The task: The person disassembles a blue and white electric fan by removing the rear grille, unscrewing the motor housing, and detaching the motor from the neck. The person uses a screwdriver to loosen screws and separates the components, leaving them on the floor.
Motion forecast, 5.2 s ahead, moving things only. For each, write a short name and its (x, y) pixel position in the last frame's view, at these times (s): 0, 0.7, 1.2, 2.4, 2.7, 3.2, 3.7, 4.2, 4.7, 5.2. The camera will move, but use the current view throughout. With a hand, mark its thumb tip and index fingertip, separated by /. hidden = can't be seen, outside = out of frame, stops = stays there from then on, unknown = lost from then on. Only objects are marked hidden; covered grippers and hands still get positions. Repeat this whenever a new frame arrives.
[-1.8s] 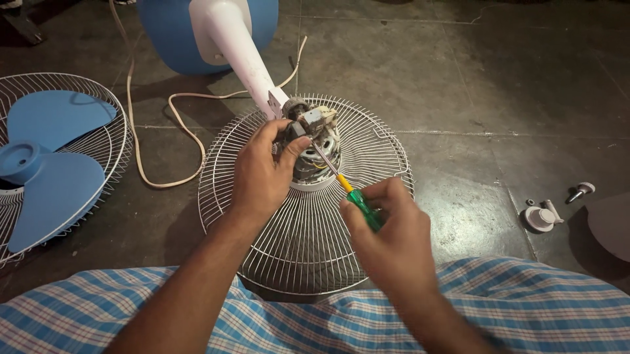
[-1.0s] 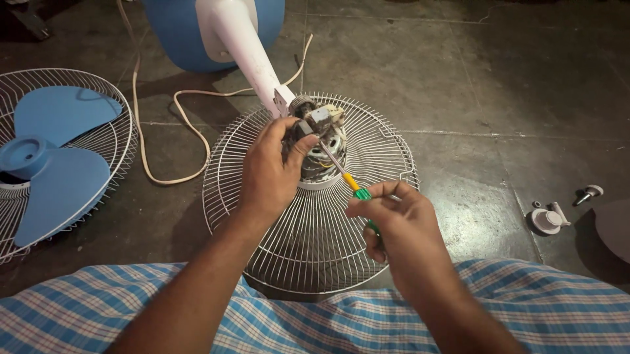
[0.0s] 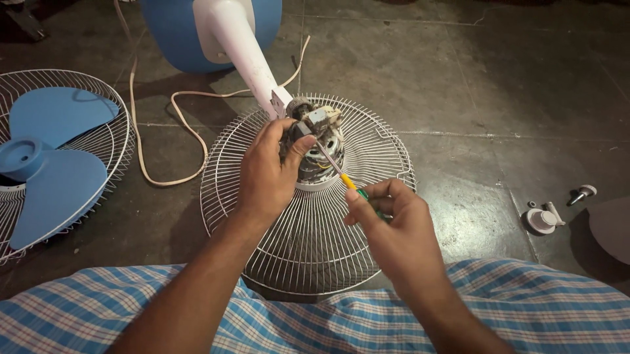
green-handled screwdriver: (348, 183) (394, 190) (517, 188) (493, 183) (486, 181) stops
fan stand with blue base and white neck: (229, 35) (229, 35) (229, 35) (229, 35) (229, 35) (229, 35) (229, 35) (229, 32) (200, 35) (161, 65)
left hand: (314, 138)/(297, 125) (320, 144)/(294, 119) (334, 172)/(282, 123) (325, 188)/(277, 142) (324, 189)/(276, 143) (319, 185)/(265, 129) (249, 142)/(263, 74) (249, 96)/(277, 61) (241, 105)/(259, 79) (222, 150)/(232, 110)
right hand: (351, 195)/(357, 197) (405, 192)/(406, 206) (508, 198)/(517, 188) (440, 185)/(470, 166) (417, 197)/(439, 176) (408, 199)/(426, 182) (307, 207)/(346, 128) (283, 180)/(325, 125) (302, 182)/(331, 128) (334, 190)/(318, 137)

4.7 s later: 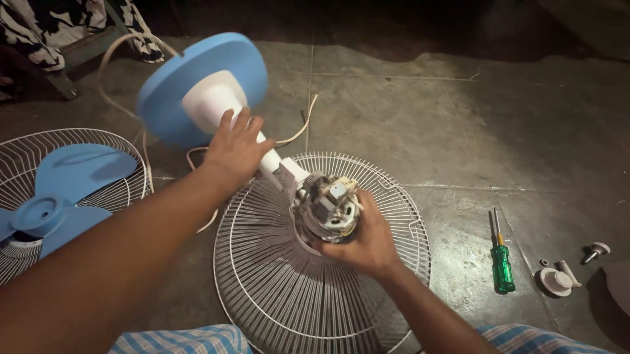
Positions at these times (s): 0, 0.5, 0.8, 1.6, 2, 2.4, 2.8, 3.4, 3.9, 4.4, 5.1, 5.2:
fan stand with blue base and white neck: (219, 106) (183, 137) (175, 161) (159, 190) (143, 182) (137, 193) (138, 195) (158, 190) (163, 190) stops
fan motor with white rear grille: (326, 226) (332, 233) (355, 228) (357, 229) (362, 229) (359, 228) (358, 230) (348, 229) (340, 231) (350, 233) (355, 227) (356, 226)
left hand: (255, 166)/(272, 142) (236, 212)/(246, 173) (252, 231)/(254, 183) (225, 221)/(241, 186) (216, 213)/(229, 173) (217, 218)/(233, 174) (228, 209)/(239, 180) (249, 215)/(238, 163) (239, 242)/(154, 207) (279, 256)/(242, 251) (262, 277)/(236, 263) (234, 254)/(211, 250)
right hand: (316, 246)/(342, 190) (348, 253)/(329, 197) (373, 246)/(353, 202) (373, 238)/(390, 204) (381, 241)/(398, 213) (376, 240)/(391, 210) (373, 241)/(389, 214) (353, 246)/(384, 214) (349, 258)/(376, 223) (353, 308)/(399, 230) (396, 288)/(399, 210) (401, 275)/(401, 211)

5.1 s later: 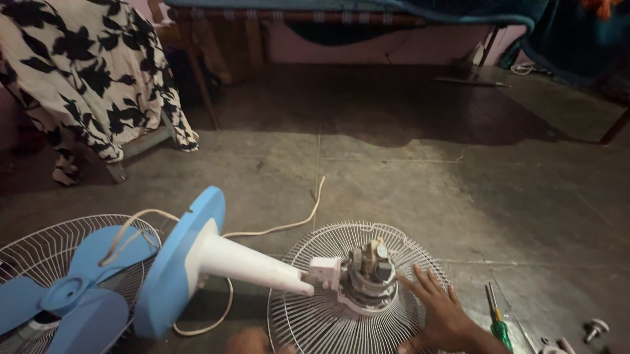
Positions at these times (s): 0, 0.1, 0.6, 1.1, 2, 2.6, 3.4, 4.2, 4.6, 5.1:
fan stand with blue base and white neck: (211, 256) (211, 256) (215, 249) (219, 244) (218, 247) (220, 246) (226, 247) stops
bolt with white knob head: (596, 329) (596, 329) (596, 329) (596, 329) (596, 329) (596, 329) (596, 329) hidden hidden (492, 281)
left hand: (281, 340)/(258, 325) (258, 315)/(239, 310) (195, 261)/(167, 264) (200, 250)/(171, 258) (302, 272)/(319, 252) (312, 279)/(318, 244) (301, 293)/(286, 244) (296, 284)/(277, 254) (296, 284)/(279, 255) (298, 286)/(285, 262)
right hand: outside/(404, 277) (410, 342)/(405, 278) (399, 313)/(406, 276) (411, 312)/(409, 278) (360, 294)/(380, 253) (360, 293)/(384, 251) outside/(598, 350) (559, 329)/(566, 325) (547, 311)/(547, 297) (501, 272)/(505, 264)

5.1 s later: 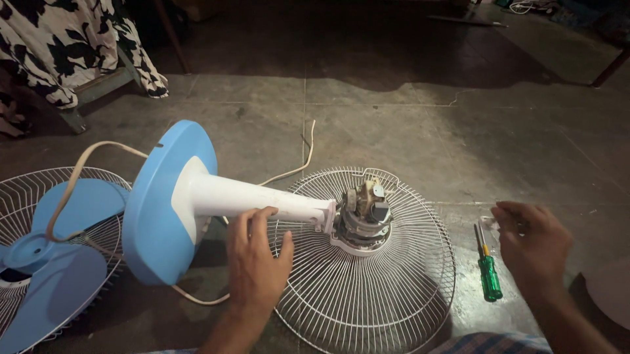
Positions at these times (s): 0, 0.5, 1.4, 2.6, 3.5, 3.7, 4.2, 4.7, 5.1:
fan stand with blue base and white neck: (204, 198) (199, 197) (204, 206) (193, 206) (193, 208) (193, 206) (192, 197) stops
bolt with white knob head: (489, 220) (420, 232) (318, 249) (311, 242) (311, 243) (318, 240) (308, 226) stops
left hand: (288, 235)/(272, 211) (296, 230)/(300, 195) (317, 211)/(309, 213) (325, 210)/(306, 207) (322, 200)/(307, 203) (320, 200)/(307, 202) (311, 205)/(307, 198) (304, 222)/(307, 204) (305, 221)/(306, 205)
right hand: (497, 211)/(501, 203) (422, 254)/(427, 238) (312, 256)/(316, 240) (308, 247)/(315, 233) (314, 245)/(306, 239) (312, 248)/(313, 233) (317, 231)/(304, 235) (309, 229)/(302, 230) (313, 227)/(304, 230)

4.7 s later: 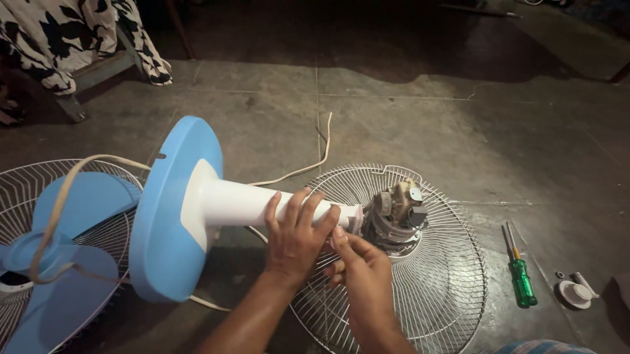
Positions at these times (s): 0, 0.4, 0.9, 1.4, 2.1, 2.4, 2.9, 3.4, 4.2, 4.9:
fan stand with blue base and white neck: (211, 204) (211, 198) (209, 201) (213, 200) (212, 204) (205, 210) (206, 209) (203, 205) (196, 204) (196, 214)
bolt with white knob head: (336, 234) (340, 233) (335, 237) (342, 231) (341, 231) (346, 238) (337, 237) (339, 237) (329, 238) (325, 242)
left hand: (331, 227)/(336, 206) (332, 225)/(334, 207) (330, 223)/(332, 200) (315, 229)/(310, 196) (321, 225)/(328, 195) (335, 207)/(330, 197) (343, 209)/(329, 210) (344, 206)/(327, 201) (346, 205)/(333, 219) (342, 201)/(327, 209)
right hand: (338, 234)/(327, 234) (342, 232)/(330, 234) (323, 243)/(335, 228) (331, 233)/(331, 241) (332, 237)/(326, 246) (340, 243)/(347, 235) (333, 242)/(336, 251) (353, 234)/(334, 250) (330, 249)/(329, 254) (322, 244)/(325, 246)

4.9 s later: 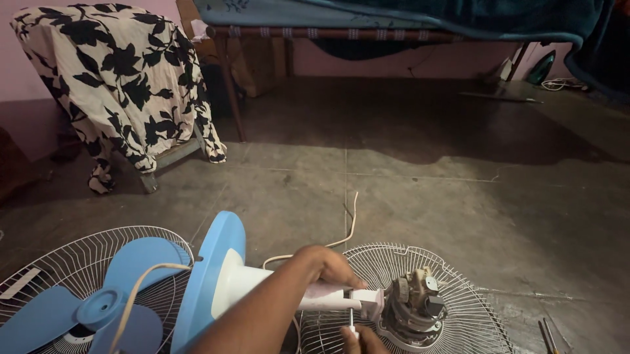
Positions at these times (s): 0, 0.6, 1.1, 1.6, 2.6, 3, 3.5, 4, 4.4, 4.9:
fan stand with blue base and white neck: (236, 287) (242, 283) (247, 289) (242, 284) (250, 287) (244, 293) (244, 298) (249, 292) (253, 295) (255, 297)
bolt with white knob head: (351, 325) (398, 318) (395, 317) (394, 321) (404, 320) (417, 321) (412, 324) (370, 327) (370, 340) (372, 336)
left hand: (367, 286)/(354, 291) (334, 317)/(347, 282) (338, 312)/(354, 289) (337, 317)/(355, 287) (356, 311)/(346, 278) (346, 312)/(345, 294) (347, 298)/(347, 298) (354, 300)/(353, 295) (358, 305)/(356, 301) (359, 305)/(359, 307)
right hand: (348, 327)/(351, 329) (376, 317)/(393, 313) (372, 316)/(386, 324) (370, 317)/(384, 325) (372, 312)/(381, 314) (382, 308)/(391, 312) (385, 321)/(389, 312) (371, 335)/(375, 340) (357, 344)/(366, 330) (365, 343)/(372, 332)

